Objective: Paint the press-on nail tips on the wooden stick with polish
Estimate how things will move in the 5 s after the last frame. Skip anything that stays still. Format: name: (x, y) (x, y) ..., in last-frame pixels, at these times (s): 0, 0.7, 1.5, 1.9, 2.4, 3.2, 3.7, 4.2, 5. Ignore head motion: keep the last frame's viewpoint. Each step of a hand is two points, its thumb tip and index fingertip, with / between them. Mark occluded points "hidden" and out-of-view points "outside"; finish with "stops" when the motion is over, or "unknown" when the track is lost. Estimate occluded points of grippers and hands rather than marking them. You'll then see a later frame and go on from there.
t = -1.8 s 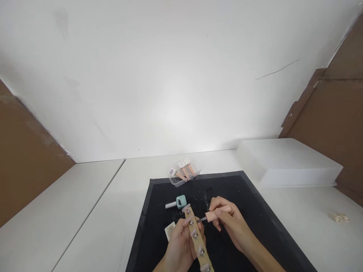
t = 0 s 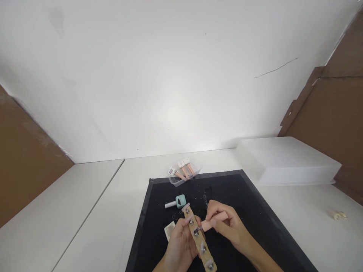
pink nail polish brush cap: (212, 221) (212, 219) (216, 216) (214, 217) (214, 220) (218, 211) (219, 208) stops
left hand: (192, 215)/(197, 226) (191, 216)/(198, 226) (192, 216)/(197, 227) (191, 215)/(197, 227) (192, 216)/(200, 226) (192, 216)/(199, 223) (194, 226)/(198, 221) (196, 227)/(201, 220) (197, 227)/(203, 220)
right hand: (210, 218)/(208, 224) (210, 215)/(208, 222) (213, 212)/(212, 219) (212, 214)/(210, 221) (212, 216)/(210, 223) (215, 204)/(215, 210) (216, 199)/(217, 207) (218, 197)/(220, 207) (220, 198)/(220, 206)

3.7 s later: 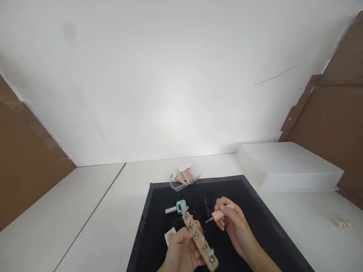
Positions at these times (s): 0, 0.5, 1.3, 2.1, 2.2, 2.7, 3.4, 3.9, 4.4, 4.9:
wooden stick with press-on nail tips: (199, 239) (199, 237) (200, 237) (202, 238) (202, 239) (199, 233) (199, 233) (199, 233) (195, 228) (184, 228)
pink nail polish brush cap: (221, 213) (222, 213) (223, 213) (223, 218) (222, 216) (216, 219) (215, 219) (215, 219) (224, 210) (231, 229)
left hand: (196, 231)/(200, 227) (198, 232)/(203, 225) (199, 232)/(205, 225) (200, 234)/(207, 225) (198, 230)/(208, 224) (193, 222)/(204, 218) (193, 222)/(204, 216) (193, 222)/(203, 215) (192, 225)/(198, 213) (191, 233)/(187, 217)
right hand: (218, 204)/(219, 213) (220, 202)/(222, 212) (222, 203)/(222, 211) (222, 207)/(221, 216) (222, 208)/(220, 215) (216, 213)/(212, 219) (213, 211)/(210, 218) (213, 210)/(210, 217) (224, 206)/(217, 205) (232, 229)/(219, 228)

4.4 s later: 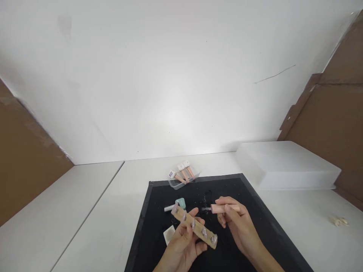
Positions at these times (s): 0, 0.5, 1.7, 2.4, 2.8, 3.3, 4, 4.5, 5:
wooden stick with press-on nail tips: (194, 226) (182, 227) (185, 227) (184, 225) (184, 225) (184, 225) (186, 222) (191, 230) (192, 230)
pink nail polish brush cap: (222, 209) (230, 227) (227, 230) (226, 230) (226, 230) (225, 225) (233, 223) (225, 228) (225, 219)
left hand: (190, 223)/(196, 211) (189, 231)/(186, 215) (192, 230)/(190, 214) (190, 227)/(190, 211) (190, 226)/(190, 211) (191, 227)/(191, 212) (186, 222)/(189, 210) (187, 218)/(200, 212) (185, 220)/(197, 211)
right hand: (223, 204)/(216, 203) (231, 227)/(218, 226) (225, 230)/(214, 225) (224, 230)/(214, 226) (223, 230)/(214, 228) (223, 226)/(213, 225) (236, 214)/(227, 231) (229, 225)/(218, 225) (228, 212)/(221, 219)

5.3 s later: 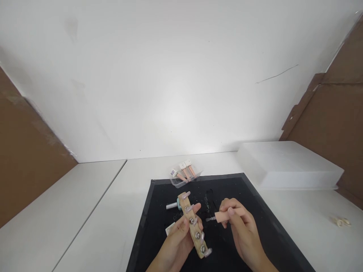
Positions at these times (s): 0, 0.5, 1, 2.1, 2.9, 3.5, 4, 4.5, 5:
wooden stick with press-on nail tips: (193, 224) (190, 226) (190, 226) (191, 219) (187, 213) stops
pink nail polish brush cap: (226, 215) (225, 217) (224, 219) (218, 218) (217, 224) (213, 229) (217, 222) (214, 223) (217, 221)
left hand: (187, 215)/(197, 205) (186, 211)/(201, 207) (187, 211)/(202, 209) (185, 208)/(194, 201) (182, 204)/(185, 194) stops
right hand: (229, 208)/(223, 215) (228, 208)/(223, 216) (227, 210)/(220, 217) (221, 210)/(213, 217) (207, 220)/(208, 238) (202, 226)/(208, 250) (208, 219)/(216, 240) (204, 220)/(212, 240) (208, 220)/(216, 236)

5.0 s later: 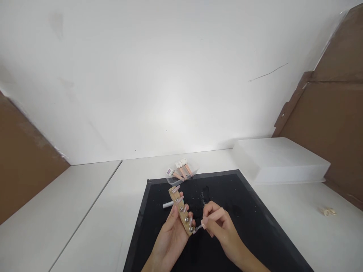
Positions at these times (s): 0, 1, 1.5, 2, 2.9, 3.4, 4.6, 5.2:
wooden stick with press-on nail tips: (181, 211) (182, 211) (181, 211) (181, 211) (181, 211) (172, 205) (153, 197) (146, 197)
pink nail polish brush cap: (211, 218) (208, 219) (212, 214) (209, 218) (211, 218) (215, 215) (199, 231) (190, 213)
white square nail polish bottle: (167, 232) (167, 232) (167, 232) (167, 232) (167, 232) (167, 232) (167, 232) (176, 221)
left hand: (178, 205)/(179, 192) (178, 205)/(180, 192) (178, 206)/(179, 193) (178, 206)/(179, 192) (178, 205)/(178, 192) (167, 201)/(168, 187) (149, 196)/(148, 182) (143, 196)/(142, 182)
right hand: (202, 218)/(210, 234) (199, 218)/(203, 233) (203, 208)/(208, 218) (199, 214)/(206, 229) (203, 216)/(209, 233) (207, 211)/(213, 229) (191, 230)/(183, 226) (180, 222)/(182, 218)

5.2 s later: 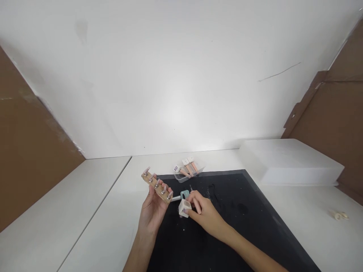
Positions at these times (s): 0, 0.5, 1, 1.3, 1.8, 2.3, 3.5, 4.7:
wooden stick with press-on nail tips: (157, 187) (158, 187) (159, 187) (161, 187) (168, 191) (175, 194) (184, 196) (182, 195)
pink nail polish brush cap: (196, 202) (206, 199) (220, 194) (225, 196) (219, 199) (216, 196) (213, 204) (215, 206)
white square nail polish bottle: (184, 209) (203, 198) (210, 198) (208, 199) (208, 205) (209, 202) (211, 196) (211, 196)
left hand: (154, 185)/(154, 173) (155, 186)/(155, 173) (156, 186)/(155, 173) (157, 186)/(157, 173) (164, 188)/(165, 177) (172, 190)/(175, 182) (180, 191)/(181, 180) (178, 192)/(178, 180)
right hand: (187, 210)/(189, 206) (211, 191)/(212, 193) (219, 190)/(219, 191) (212, 198)/(216, 194) (212, 201)/(213, 202) (211, 198)/(209, 199) (210, 202)/(207, 202) (211, 201)/(209, 206)

